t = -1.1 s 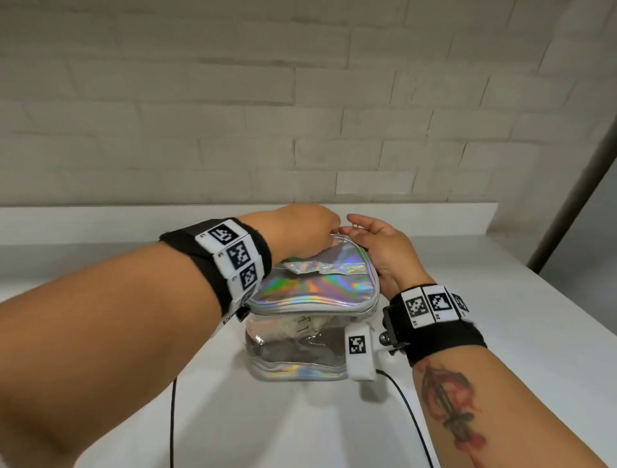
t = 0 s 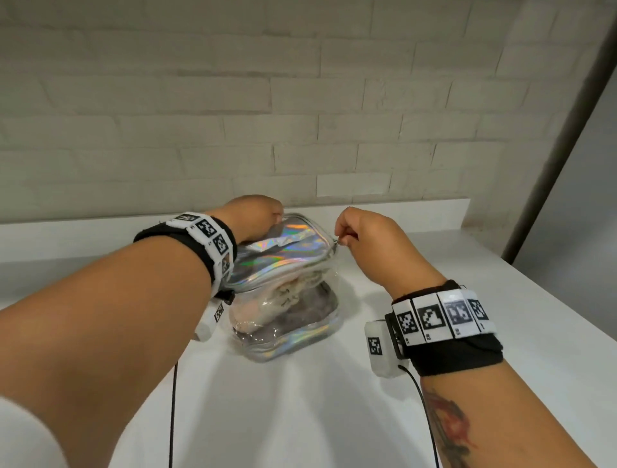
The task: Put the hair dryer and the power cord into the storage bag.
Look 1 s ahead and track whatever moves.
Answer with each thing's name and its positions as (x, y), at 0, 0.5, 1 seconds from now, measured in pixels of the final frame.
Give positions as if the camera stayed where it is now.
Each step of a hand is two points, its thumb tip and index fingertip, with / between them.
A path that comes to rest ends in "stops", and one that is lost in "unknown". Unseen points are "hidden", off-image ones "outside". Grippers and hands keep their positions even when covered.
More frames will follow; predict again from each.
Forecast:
left hand: (277, 215)/(273, 221) (282, 213)/(280, 218) (231, 233)/(243, 235)
right hand: (351, 239)/(339, 238) (268, 275)/(266, 274) (261, 231)/(262, 232)

